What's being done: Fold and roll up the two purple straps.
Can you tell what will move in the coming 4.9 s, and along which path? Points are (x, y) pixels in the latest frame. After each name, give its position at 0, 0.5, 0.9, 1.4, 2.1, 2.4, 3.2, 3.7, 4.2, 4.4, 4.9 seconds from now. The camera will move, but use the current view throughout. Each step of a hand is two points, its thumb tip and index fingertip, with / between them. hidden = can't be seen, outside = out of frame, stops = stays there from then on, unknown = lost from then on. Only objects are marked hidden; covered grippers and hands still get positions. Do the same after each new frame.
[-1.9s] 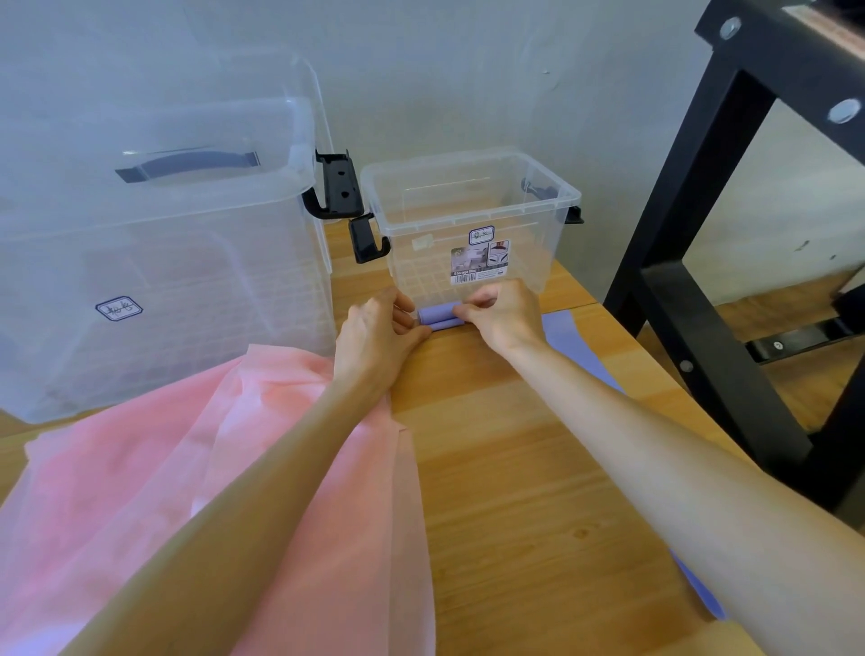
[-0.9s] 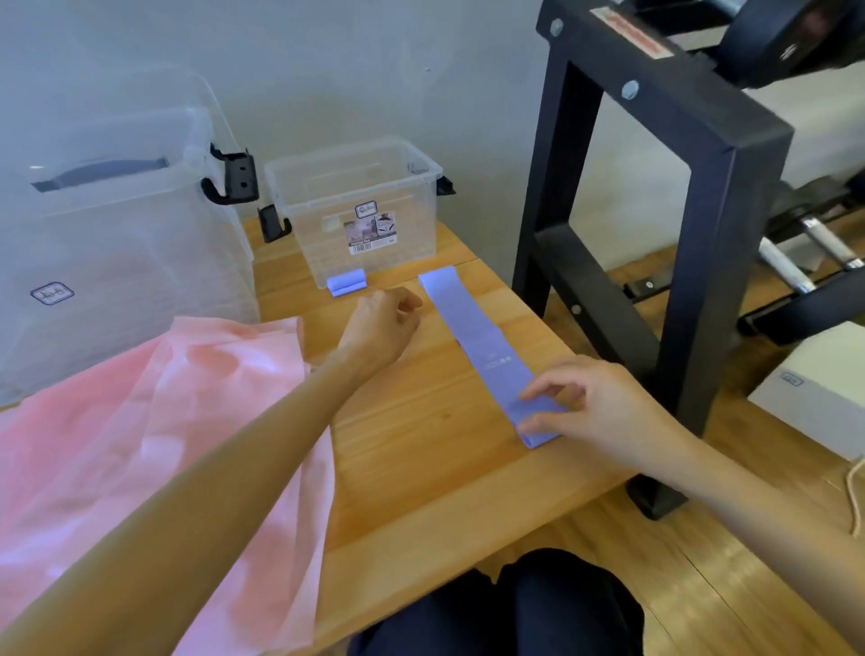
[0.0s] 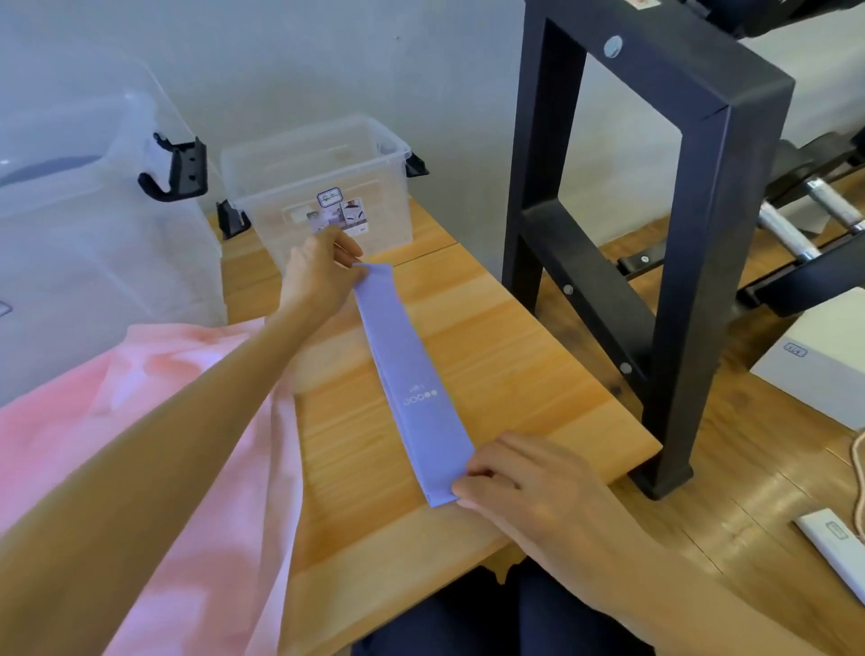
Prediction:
purple strap: (412, 385) (351, 421) (350, 424) (328, 436) (332, 447) stops
left hand: (358, 267)/(356, 255) (313, 305)/(298, 297) (299, 326)/(307, 307) (357, 567)/(355, 550) (349, 554)/(353, 560) (358, 551)/(346, 571) (361, 566)/(361, 569) (349, 556)/(353, 577) (356, 564)/(343, 576) (355, 575)/(353, 577) (343, 551)/(340, 569)
right hand: (478, 490)/(471, 494) (440, 541)/(403, 556) (429, 547)/(391, 543) (385, 540)/(384, 531) (386, 529)/(396, 543) (383, 528)/(405, 541) (390, 556)/(399, 547) (383, 523)/(399, 539) (377, 533)/(388, 546) (384, 552)/(396, 544) (377, 527)/(392, 534)

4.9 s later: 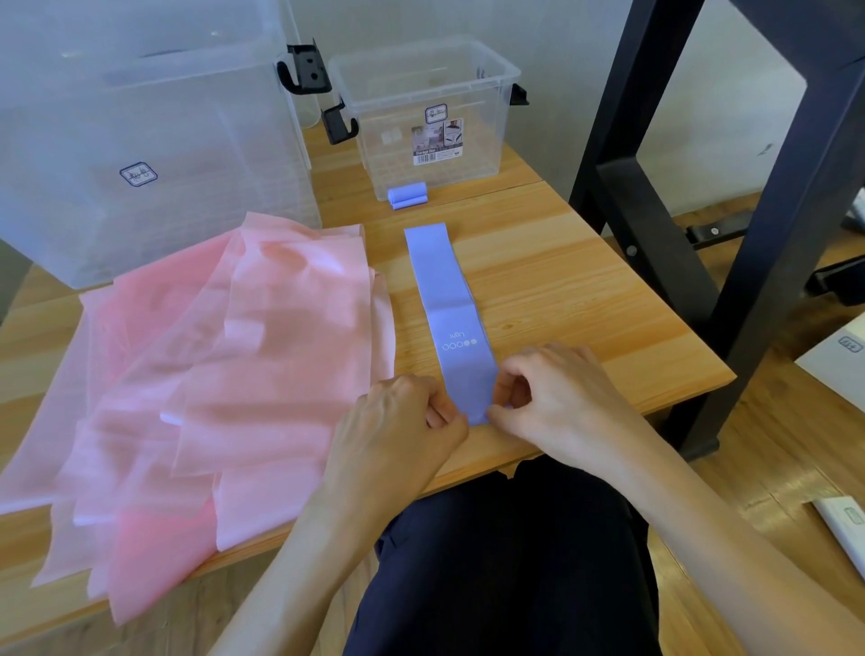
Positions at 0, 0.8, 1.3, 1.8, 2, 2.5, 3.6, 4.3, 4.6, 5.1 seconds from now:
purple strap: (454, 327) (453, 323) (451, 320) (451, 318) (452, 315) (449, 312) (448, 310) (458, 319) (463, 325) (464, 326)
left hand: (453, 410)/(450, 423) (458, 405)/(445, 411) (453, 409)/(455, 413) (459, 402)/(460, 404) (457, 393)/(453, 401) (451, 388)/(456, 382) (422, 348)/(431, 320) (458, 372)/(463, 336) (462, 382)/(474, 343) (463, 388)/(477, 345)
right hand: (480, 398)/(500, 400) (486, 400)/(495, 401) (487, 403)/(497, 402) (487, 400)/(495, 396) (484, 391)/(494, 390) (487, 378)/(491, 380) (482, 371)/(485, 371) (507, 344)/(500, 361) (492, 360)/(481, 372) (486, 363)/(482, 375)

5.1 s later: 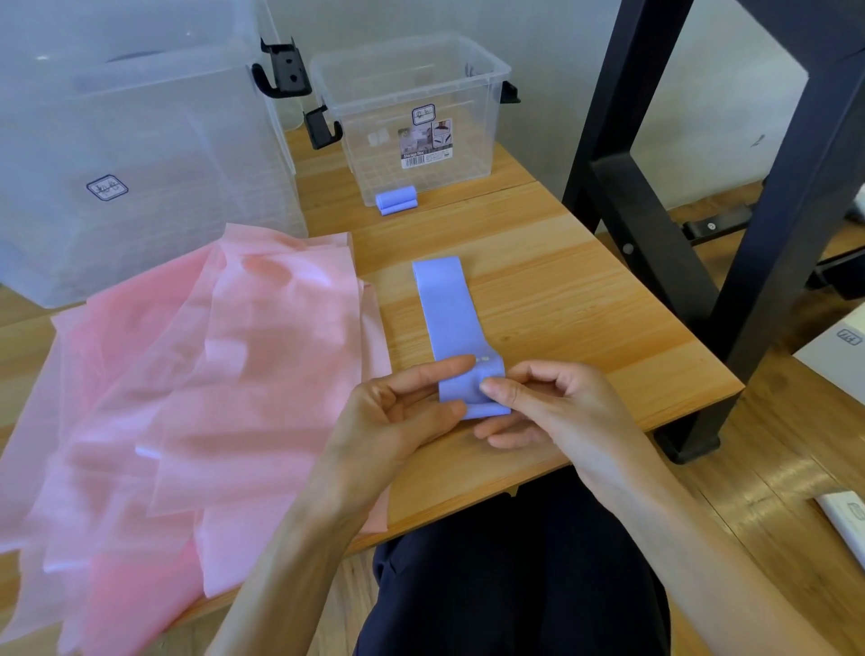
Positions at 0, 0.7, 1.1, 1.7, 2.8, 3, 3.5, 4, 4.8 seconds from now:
purple strap: (458, 344) (450, 344) (460, 351) (456, 362) (461, 371) stops
left hand: (459, 410)/(472, 364) (445, 392)/(463, 371) (453, 389)/(476, 361) (450, 386)/(476, 360) (456, 386)/(478, 351) (456, 388)/(476, 359) (457, 389)/(471, 357) (459, 389)/(472, 362) (452, 397)/(473, 360)
right hand: (483, 383)/(479, 394) (480, 409)/(483, 402) (485, 411)/(488, 417) (474, 415)/(480, 421) (471, 432)/(477, 434) (472, 433)/(478, 434) (468, 438)/(474, 440) (473, 429)/(466, 433) (481, 416)/(478, 419)

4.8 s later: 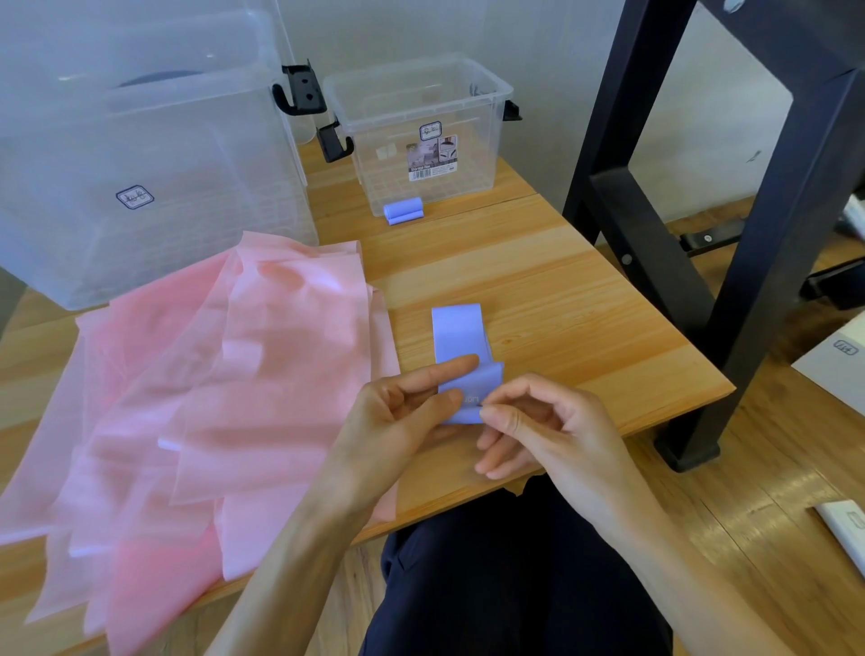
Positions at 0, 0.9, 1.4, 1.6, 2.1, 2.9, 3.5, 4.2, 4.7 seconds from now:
purple strap: (466, 372) (468, 385) (471, 386) (470, 387) (470, 389) (484, 383) (481, 380) (474, 397) (483, 386)
left hand: (458, 395)/(478, 359) (458, 389)/(478, 359) (459, 387)/(475, 351) (456, 385)/(472, 352) (454, 391)/(475, 356) (468, 397)/(486, 358) (476, 391)/(482, 361) (466, 403)/(477, 355) (478, 398)/(481, 354)
right hand: (485, 411)/(483, 415) (481, 411)/(491, 427) (480, 411)/(492, 424) (476, 415)/(488, 428) (478, 424)/(492, 437) (493, 403)/(500, 405) (495, 409)/(496, 401) (482, 427)/(496, 434) (492, 418)/(505, 389)

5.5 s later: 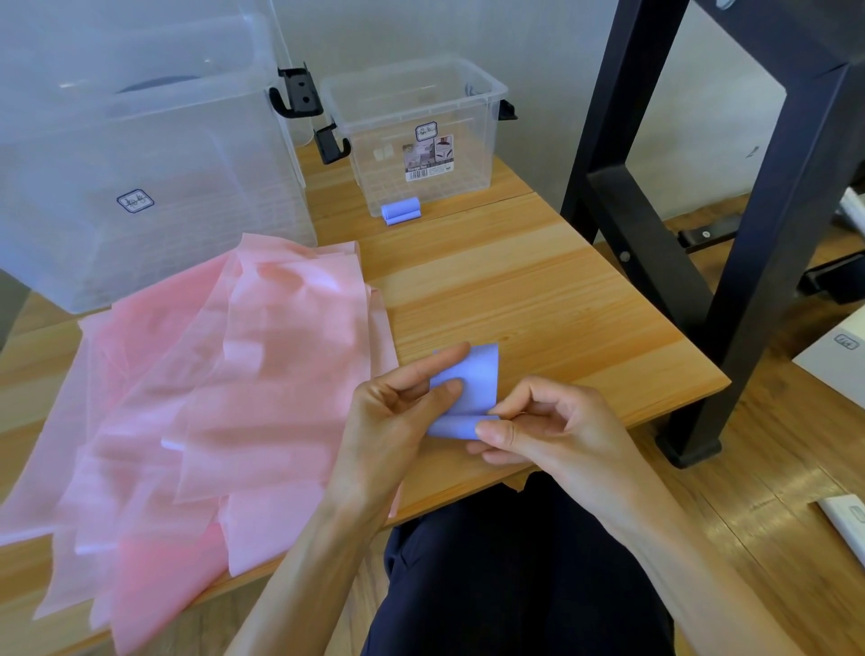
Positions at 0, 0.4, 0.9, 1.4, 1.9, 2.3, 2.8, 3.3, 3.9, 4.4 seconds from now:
purple strap: (468, 395) (468, 389) (468, 380) (472, 380) (471, 373) (470, 381) (469, 384) (469, 372) (479, 369) (462, 304)
left hand: (460, 385)/(471, 349) (462, 384)/(475, 356) (460, 384)/(477, 350) (480, 392)/(484, 342) (474, 391)/(481, 351) (463, 388)/(475, 360) (462, 382)/(467, 348) (465, 374)/(458, 322) (490, 349)/(501, 331) (487, 303)/(456, 267)
right hand: (478, 429)/(496, 432) (478, 423)/(493, 419) (474, 410)/(473, 406) (480, 393)/(483, 423) (478, 401)/(478, 396) (483, 396)/(480, 397) (481, 396)/(478, 377) (490, 384)/(488, 373) (451, 422)/(455, 324) (479, 273)/(472, 264)

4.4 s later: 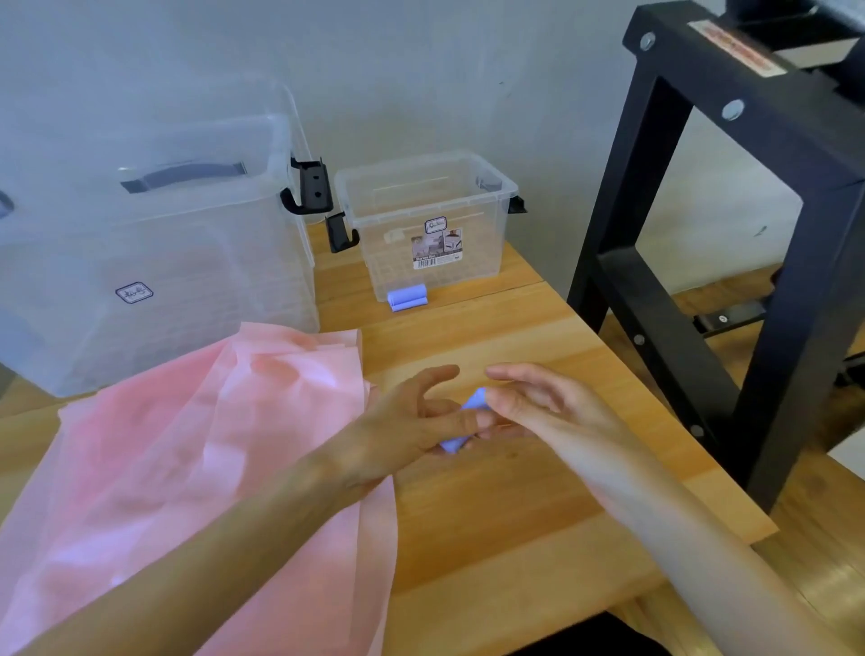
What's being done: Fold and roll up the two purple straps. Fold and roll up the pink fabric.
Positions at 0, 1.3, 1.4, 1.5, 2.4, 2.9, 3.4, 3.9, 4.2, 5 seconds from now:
purple strap: (466, 418) (445, 287) (445, 286) (445, 287) (438, 288) stops
pink fabric sheet: (270, 453) (270, 453) (270, 453) (270, 453) (270, 453) (270, 453) (294, 450) (297, 480) (309, 506) (358, 470)
left hand: (494, 420)/(462, 366) (396, 323)/(407, 307) (389, 320)/(405, 305) (385, 316)/(403, 302) (284, 351)/(305, 332) (184, 575)/(201, 542) outside/(155, 647) (111, 522)/(130, 508) (199, 468)/(207, 441) (241, 413)/(265, 406)
right hand: (485, 394)/(477, 374) (456, 282)/(464, 281) (454, 281)/(464, 279) (455, 280)/(465, 280) (421, 340)/(416, 343) (321, 585)/(328, 600) (319, 612)/(318, 615) (290, 513)/(270, 521) outside (376, 368)/(369, 400)

